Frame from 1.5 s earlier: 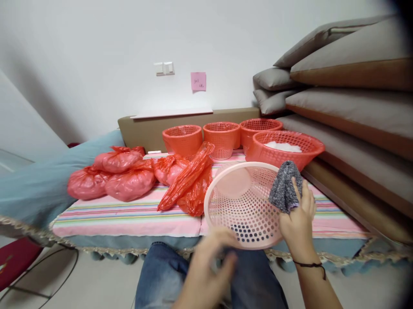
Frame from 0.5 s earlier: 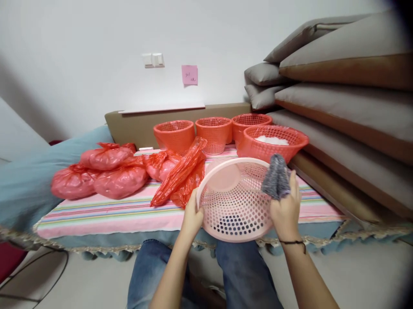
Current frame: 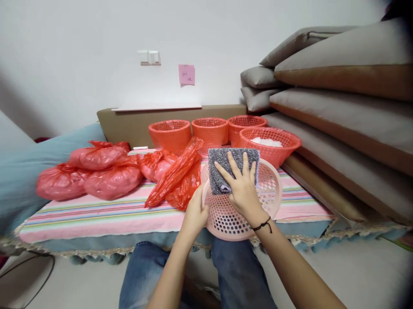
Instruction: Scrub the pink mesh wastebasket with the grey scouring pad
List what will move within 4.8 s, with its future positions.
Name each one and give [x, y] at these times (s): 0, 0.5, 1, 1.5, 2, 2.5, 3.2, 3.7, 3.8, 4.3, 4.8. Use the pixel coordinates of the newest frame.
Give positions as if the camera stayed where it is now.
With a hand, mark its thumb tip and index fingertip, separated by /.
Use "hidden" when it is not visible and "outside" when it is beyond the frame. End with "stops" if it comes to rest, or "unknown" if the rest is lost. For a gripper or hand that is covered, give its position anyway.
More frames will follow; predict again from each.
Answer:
pink mesh wastebasket: [239, 199] [234, 199] [235, 198] [240, 202] [230, 200] [236, 199] [230, 199] [235, 199] [238, 199] [225, 199] [234, 198]
grey scouring pad: [233, 169] [261, 167] [249, 168] [235, 170] [270, 177] [228, 171] [261, 172] [240, 165] [248, 165] [268, 187] [250, 165]
left hand: [208, 205]/[207, 182] [207, 208]/[202, 192] [203, 208]/[203, 190] [205, 198]/[206, 180] [197, 203]/[195, 187] [199, 196]/[203, 177] [196, 199]/[199, 179] [207, 209]/[198, 193] [210, 213]/[202, 196] [194, 187]/[197, 173] [201, 196]/[200, 176]
right hand: [235, 188]/[215, 162] [256, 188]/[256, 159] unknown

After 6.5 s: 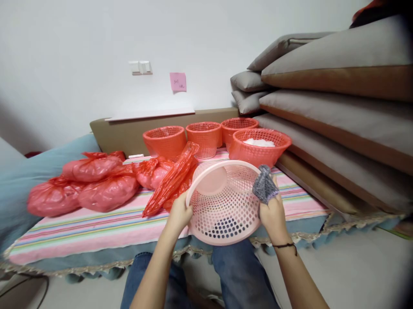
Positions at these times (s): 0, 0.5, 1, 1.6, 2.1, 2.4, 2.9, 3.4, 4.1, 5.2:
grey scouring pad: [265, 185] [253, 169] [254, 177] [234, 169] [229, 169] [228, 170] [227, 171] [225, 171] [225, 172] [219, 168]
left hand: [192, 207]/[200, 195] [203, 211]/[200, 192] [186, 205]/[196, 191] [189, 201]/[202, 183] [191, 191]/[196, 180] [191, 194]/[195, 183] [191, 194]/[195, 186] [188, 194]/[193, 180] [190, 195]/[195, 180] [189, 196]/[197, 185]
right hand: [261, 197]/[266, 174] [246, 186]/[242, 160] [255, 190]/[255, 165] [232, 180]/[217, 158] [223, 179]/[210, 159] [220, 180]/[209, 160] [214, 181]/[208, 160] [216, 181]/[206, 161] [217, 182]/[206, 162] [222, 181]/[203, 158]

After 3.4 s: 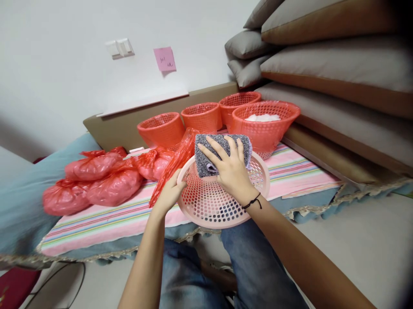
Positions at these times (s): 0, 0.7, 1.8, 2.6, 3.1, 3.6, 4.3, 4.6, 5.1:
grey scouring pad: [222, 154] [222, 155] [215, 151] [242, 151] [228, 150] [239, 150] [270, 174] [243, 150] [258, 162]
left hand: [186, 183]/[190, 167] [188, 184]/[192, 168] [187, 185]/[195, 173] [189, 183]/[196, 169] [188, 184]/[193, 171] [187, 183]/[193, 179] [197, 203]/[192, 183] [192, 197]/[200, 175] [196, 196]/[192, 175]
right hand: [214, 166]/[199, 146] [215, 167]/[199, 147] [220, 165]/[195, 143] [247, 167]/[242, 138] [227, 161]/[209, 141] [241, 165]/[227, 138] [263, 182]/[267, 160] [241, 167]/[228, 142] [255, 181]/[261, 154]

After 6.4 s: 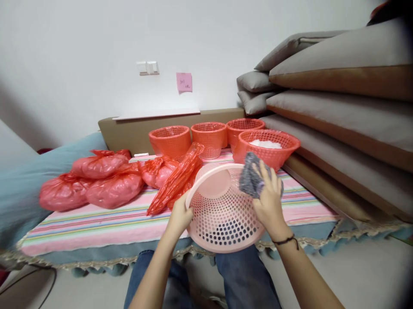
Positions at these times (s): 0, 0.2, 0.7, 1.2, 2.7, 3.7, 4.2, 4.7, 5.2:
pink mesh wastebasket: [226, 208] [231, 206] [237, 202] [231, 207] [235, 203] [232, 206] [237, 205] [232, 209] [236, 205]
grey scouring pad: [254, 176] [230, 171] [275, 199] [232, 173] [273, 183] [276, 186] [270, 173] [269, 178] [228, 178]
left hand: [193, 209]/[201, 191] [197, 198]/[207, 179] [205, 217]/[203, 197] [197, 196]/[208, 179] [205, 220]/[201, 201] [200, 216]/[200, 199] [208, 215]/[199, 193] [198, 207]/[206, 186] [203, 207]/[202, 182]
right hand: [254, 195]/[251, 166] [232, 188]/[209, 165] [266, 210]/[278, 188] [238, 189]/[214, 165] [266, 199]/[277, 173] [267, 198]/[269, 177] [264, 196]/[263, 166] [262, 195]/[265, 170] [231, 197]/[206, 177]

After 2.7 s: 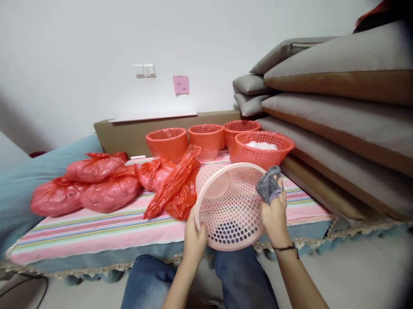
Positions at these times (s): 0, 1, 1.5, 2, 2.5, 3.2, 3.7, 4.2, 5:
pink mesh wastebasket: [232, 206] [229, 209] [234, 207] [229, 212] [233, 208] [232, 208] [224, 186] [219, 180] [215, 187]
grey scouring pad: [268, 185] [272, 188] [265, 176] [265, 180] [225, 181] [212, 193] [206, 219] [247, 221] [256, 193]
left hand: [203, 224]/[198, 204] [198, 220]/[198, 202] [205, 218]/[196, 196] [195, 210]/[203, 189] [200, 210]/[199, 185] [249, 165]/[245, 166] [235, 145]/[230, 149] [225, 143]/[217, 146] [226, 146]/[218, 149]
right hand: [262, 201]/[273, 175] [263, 200]/[265, 179] [261, 198]/[259, 168] [259, 197]/[261, 172] [227, 200]/[202, 180] [200, 211]/[184, 192] [207, 241]/[191, 230] [255, 243]/[233, 219] [251, 201]/[259, 183]

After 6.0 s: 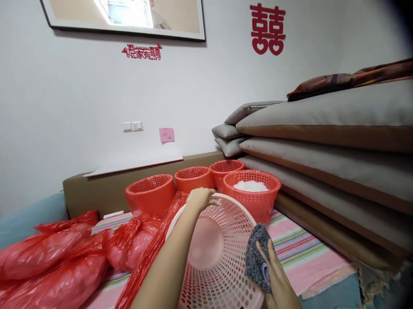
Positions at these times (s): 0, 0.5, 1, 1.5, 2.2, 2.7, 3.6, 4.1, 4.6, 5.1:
pink mesh wastebasket: [214, 253] [212, 256] [212, 259] [216, 258] [220, 268] [213, 260] [209, 248] [217, 248] [211, 254] [215, 253]
grey scouring pad: [258, 255] [254, 256] [254, 256] [259, 260] [246, 220] [254, 245] [234, 208] [237, 206] [237, 209] [226, 207]
left hand: [222, 204]/[214, 200] [214, 206]/[207, 202] [217, 206]/[206, 203] [223, 205]/[213, 203] [219, 196]/[217, 206] [211, 193]/[210, 202] [193, 204]/[187, 192] [189, 249]/[188, 228] [191, 258]/[192, 237] [184, 257]/[181, 238]
right hand: [263, 274]/[259, 244] [248, 277]/[254, 243] [246, 275]/[254, 242] [253, 275]/[259, 247] [243, 235]/[233, 206] [258, 267]/[247, 235] [234, 216]/[223, 193] [232, 223]/[224, 194] [233, 221]/[229, 197] [223, 230]/[214, 202]

